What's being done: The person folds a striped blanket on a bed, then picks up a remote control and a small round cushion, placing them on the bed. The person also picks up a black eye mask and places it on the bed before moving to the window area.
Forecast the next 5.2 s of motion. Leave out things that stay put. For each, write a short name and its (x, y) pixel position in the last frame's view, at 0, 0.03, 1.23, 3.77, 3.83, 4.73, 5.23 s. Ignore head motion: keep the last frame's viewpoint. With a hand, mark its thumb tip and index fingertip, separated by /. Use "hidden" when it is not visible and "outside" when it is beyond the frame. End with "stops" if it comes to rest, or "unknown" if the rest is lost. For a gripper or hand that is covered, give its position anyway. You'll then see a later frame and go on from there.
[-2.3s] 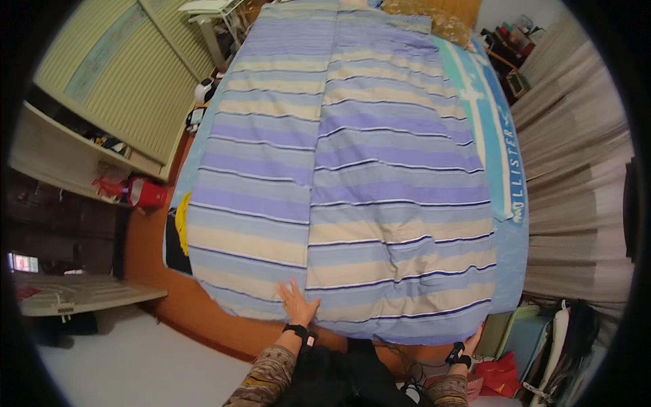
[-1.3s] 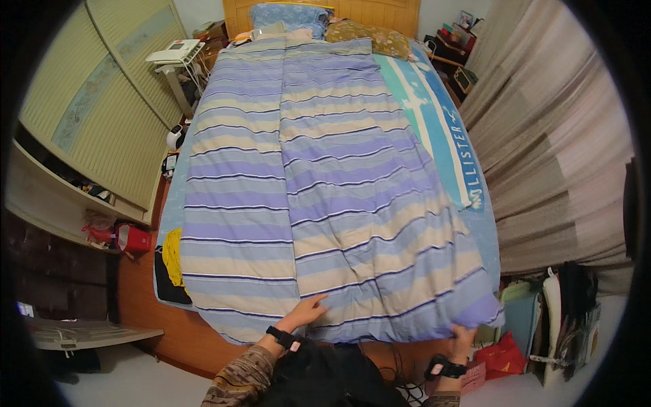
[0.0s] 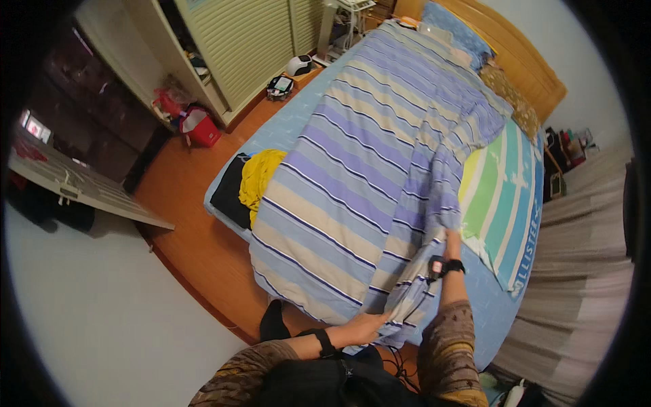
purple striped blanket: (371, 168) (372, 166) (354, 183) (365, 146) stops
left hand: (375, 331)/(394, 313) (369, 326)/(388, 307) (247, 280)/(251, 272) (198, 271)/(200, 267) (188, 266)/(190, 261) (45, 145)/(48, 138) (79, 91)/(83, 89)
right hand: (443, 228)/(444, 225) (447, 224)/(448, 220) (384, 311)/(394, 305) (378, 319)/(376, 317) (375, 308)/(373, 305) (280, 274)/(285, 273) (244, 194)/(244, 195)

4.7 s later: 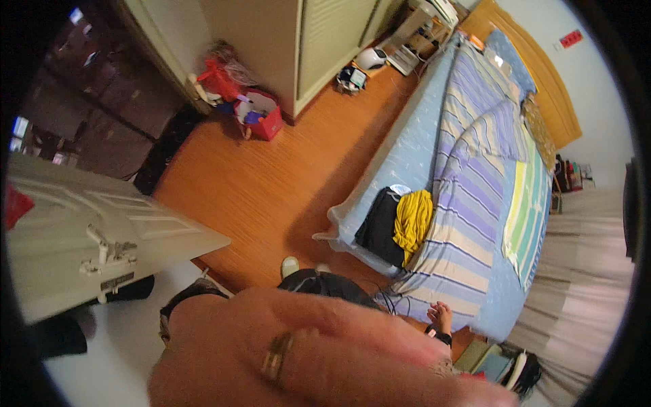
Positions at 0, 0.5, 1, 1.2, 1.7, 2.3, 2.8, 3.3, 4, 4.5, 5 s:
purple striped blanket: (470, 183) (470, 183) (470, 183) (470, 183) (470, 183) (470, 183) (470, 183) (468, 139) (488, 96) (492, 88) (497, 89)
left hand: outside (196, 47)/(213, 44) (296, 58)/(303, 57) (349, 50)/(356, 50) (410, 24)/(413, 26) (430, 36)/(431, 38) (464, 67)/(464, 70) (468, 66)/(467, 69) (475, 40)/(479, 51) (474, 40)/(473, 49) (492, 52)/(498, 58)
right hand: (440, 304)/(439, 302) (401, 237)/(398, 236) (413, 147)/(410, 147) (433, 169)/(429, 170) (461, 191)/(458, 192) (479, 149)/(476, 162) (452, 106)/(450, 107) (493, 137)/(489, 146) (474, 72)/(471, 69) (477, 53)/(476, 56) (512, 88)/(507, 91)

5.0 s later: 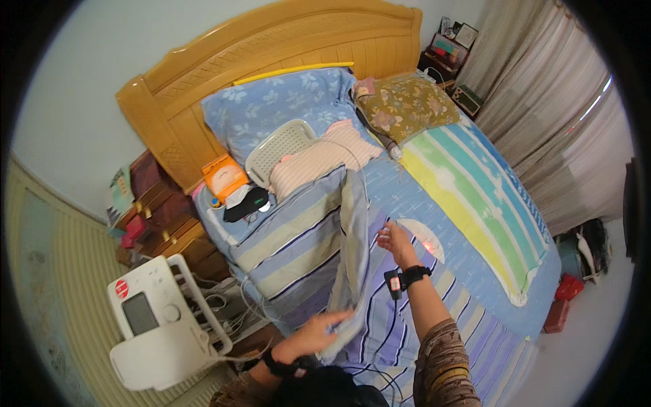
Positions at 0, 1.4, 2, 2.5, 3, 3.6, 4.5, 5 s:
purple striped blanket: (392, 300) (356, 258) (362, 287) (388, 297) (377, 299) (379, 318) (440, 350) (426, 347)
left hand: (334, 333)/(348, 312) (250, 231)/(252, 222) (237, 247)/(236, 241) (253, 254)/(250, 258) (226, 245)/(227, 246) (231, 253)/(238, 248) (398, 379)/(404, 367) (387, 402)/(390, 399)
right hand: (386, 223)/(380, 226) (362, 277)/(359, 273) (367, 329)/(368, 320) (370, 346)/(372, 340) (345, 340)/(347, 328) (356, 371)/(361, 361) (382, 404)/(379, 399) (411, 398)/(410, 396)

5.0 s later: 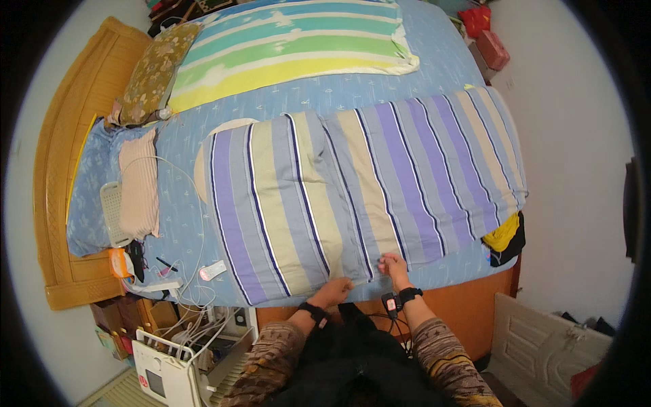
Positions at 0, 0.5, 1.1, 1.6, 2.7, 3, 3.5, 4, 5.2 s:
purple striped blanket: (361, 193) (353, 196) (353, 193) (347, 198) (377, 185) (377, 185) (399, 168) (401, 169) (392, 166)
left hand: (349, 287)/(349, 281) (326, 284)/(333, 286) (339, 287)/(341, 288) (352, 282)/(354, 282) (336, 280)/(338, 275) (341, 268)/(342, 257) (419, 261)/(425, 243) (431, 254)/(433, 237) (395, 198)/(401, 190)
right hand: (385, 256)/(383, 254) (319, 136)/(329, 136) (326, 109)/(326, 119) (331, 100)/(332, 104) (430, 268)/(426, 268) (500, 250)/(495, 250) (517, 206)/(513, 207) (518, 192)/(511, 192) (483, 206)/(480, 202)

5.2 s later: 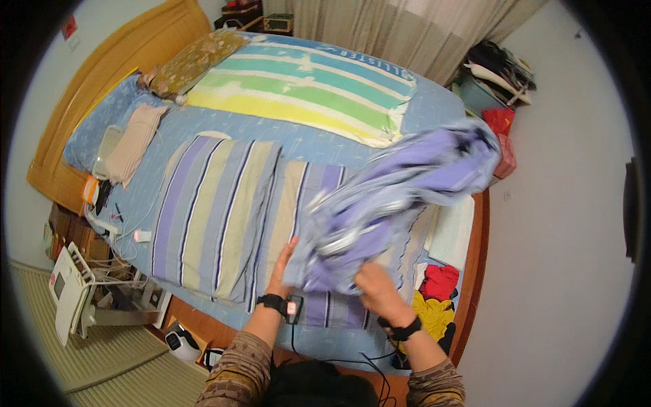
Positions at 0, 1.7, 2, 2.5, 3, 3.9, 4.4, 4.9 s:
purple striped blanket: (315, 224) (280, 230) (260, 223) (262, 224) (271, 222) (379, 245) (358, 234) (354, 234)
left hand: (288, 246)/(303, 244) (277, 208)/(273, 199) (217, 233)/(211, 223) (154, 265)/(163, 265) (179, 262)/(182, 252) (395, 316)/(397, 302) (306, 255)/(305, 242) (282, 227)/(282, 232)
right hand: (368, 289)/(362, 282) (339, 320)/(336, 308) (286, 297)/(283, 280) (249, 286)/(252, 273) (237, 265)/(248, 259) (441, 331)/(435, 322) (407, 260)/(419, 257) (404, 252)/(404, 249)

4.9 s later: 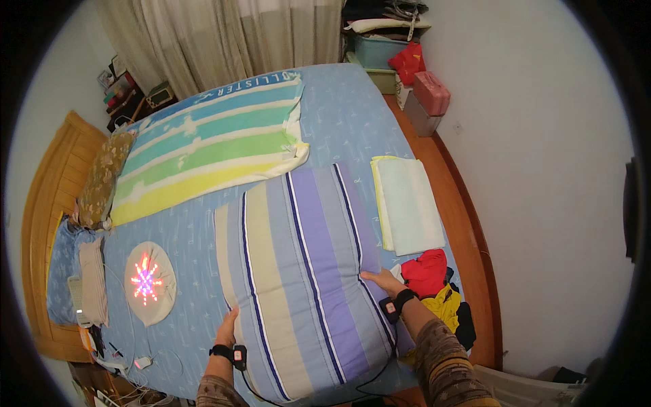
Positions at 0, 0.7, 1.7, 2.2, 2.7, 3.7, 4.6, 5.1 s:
purple striped blanket: (303, 280) (393, 202) (388, 200) stops
green, yellow and blue striped towel: (209, 142) (209, 142) (209, 142) (225, 149) (213, 144) stops
white wired remote control: (142, 362) (142, 362) (142, 362) (142, 362) (142, 362) (142, 362) (150, 359) (128, 360)
left hand: (233, 309)/(240, 310) (319, 227)/(316, 222) (291, 178)/(279, 169) (327, 201)/(329, 196) (287, 268)/(281, 253) (166, 391)/(170, 387) (157, 354)/(162, 354) (139, 370)/(143, 365)
right hand: (362, 273)/(365, 265) (478, 179)/(473, 180) (427, 210)/(432, 194) (427, 211)/(433, 195) (434, 207)/(437, 193) (398, 320)/(399, 308) outside/(275, 404) (248, 401)/(252, 391)

